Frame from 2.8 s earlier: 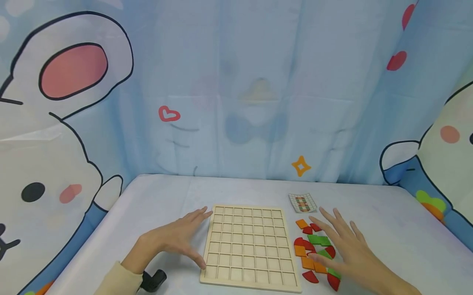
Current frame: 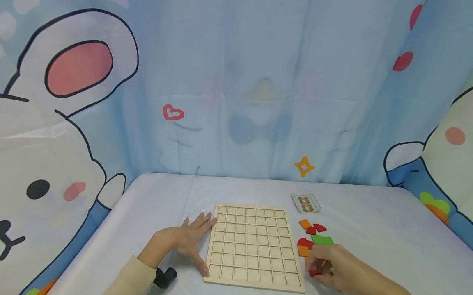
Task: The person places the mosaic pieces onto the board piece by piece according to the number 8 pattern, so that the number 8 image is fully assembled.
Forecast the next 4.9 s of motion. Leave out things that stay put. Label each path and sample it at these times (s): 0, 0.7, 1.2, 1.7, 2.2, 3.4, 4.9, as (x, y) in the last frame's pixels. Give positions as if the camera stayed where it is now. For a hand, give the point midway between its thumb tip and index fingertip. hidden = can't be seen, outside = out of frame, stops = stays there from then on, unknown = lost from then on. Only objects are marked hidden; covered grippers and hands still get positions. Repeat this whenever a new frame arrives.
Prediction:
red quarter-circle mosaic piece: (315, 273) (270, 231) (248, 217) (242, 218) stops
right hand: (319, 272) (280, 229) (259, 214) (254, 213) (252, 215) (252, 215) (318, 265)

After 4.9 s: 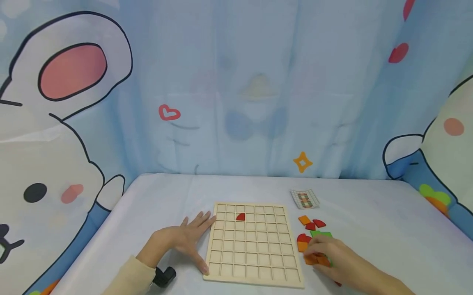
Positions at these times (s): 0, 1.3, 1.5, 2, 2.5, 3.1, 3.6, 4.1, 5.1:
orange square mosaic piece: (310, 260) (311, 260) (311, 260) (314, 260) (302, 245) (264, 221) (253, 214) stops
right hand: (317, 260) (316, 257) (317, 256) (319, 258) (312, 245) (273, 219) (264, 210) stops

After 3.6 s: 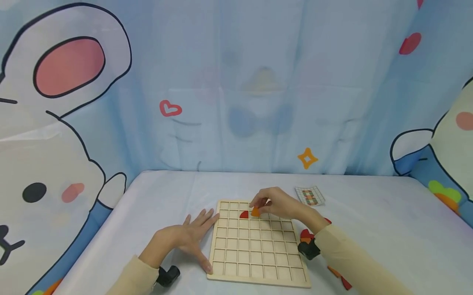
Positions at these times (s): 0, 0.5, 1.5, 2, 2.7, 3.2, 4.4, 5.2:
right hand: (268, 208) (265, 209) (264, 210) (265, 210) (307, 248) (348, 284) (348, 279) (348, 285)

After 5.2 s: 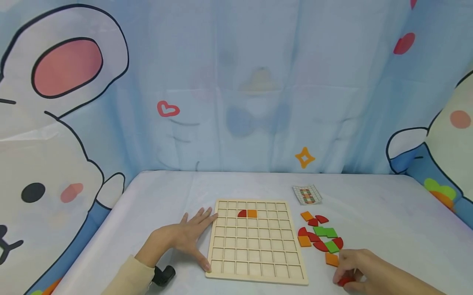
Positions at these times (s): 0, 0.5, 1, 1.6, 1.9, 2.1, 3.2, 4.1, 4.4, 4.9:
red quarter-circle mosaic piece: (345, 281) (326, 256) (287, 225) (270, 212) (265, 211) (264, 213) stops
right hand: (345, 281) (330, 257) (295, 226) (279, 208) (275, 207) (275, 209) (272, 211) (298, 225) (317, 237) (329, 233)

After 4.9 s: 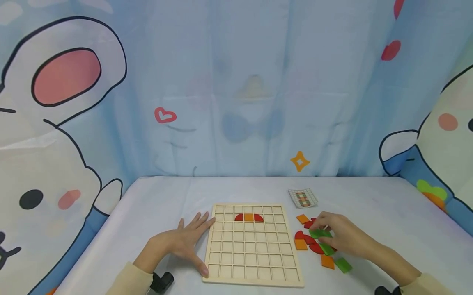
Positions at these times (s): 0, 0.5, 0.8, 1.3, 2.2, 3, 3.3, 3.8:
green square mosaic piece: (316, 234) (314, 233) (315, 233) (316, 233) (287, 224) (260, 226) stops
right hand: (324, 235) (322, 232) (322, 232) (322, 231) (294, 222) (268, 221) stops

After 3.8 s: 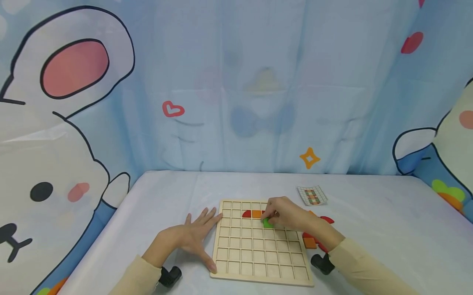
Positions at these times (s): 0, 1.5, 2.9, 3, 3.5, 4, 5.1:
green square mosaic piece: (340, 239) (340, 239) (338, 237) (338, 237) (337, 237) (338, 237) (306, 225)
right hand: (276, 219) (276, 221) (344, 233) (343, 233) (344, 233) (344, 233) (313, 222)

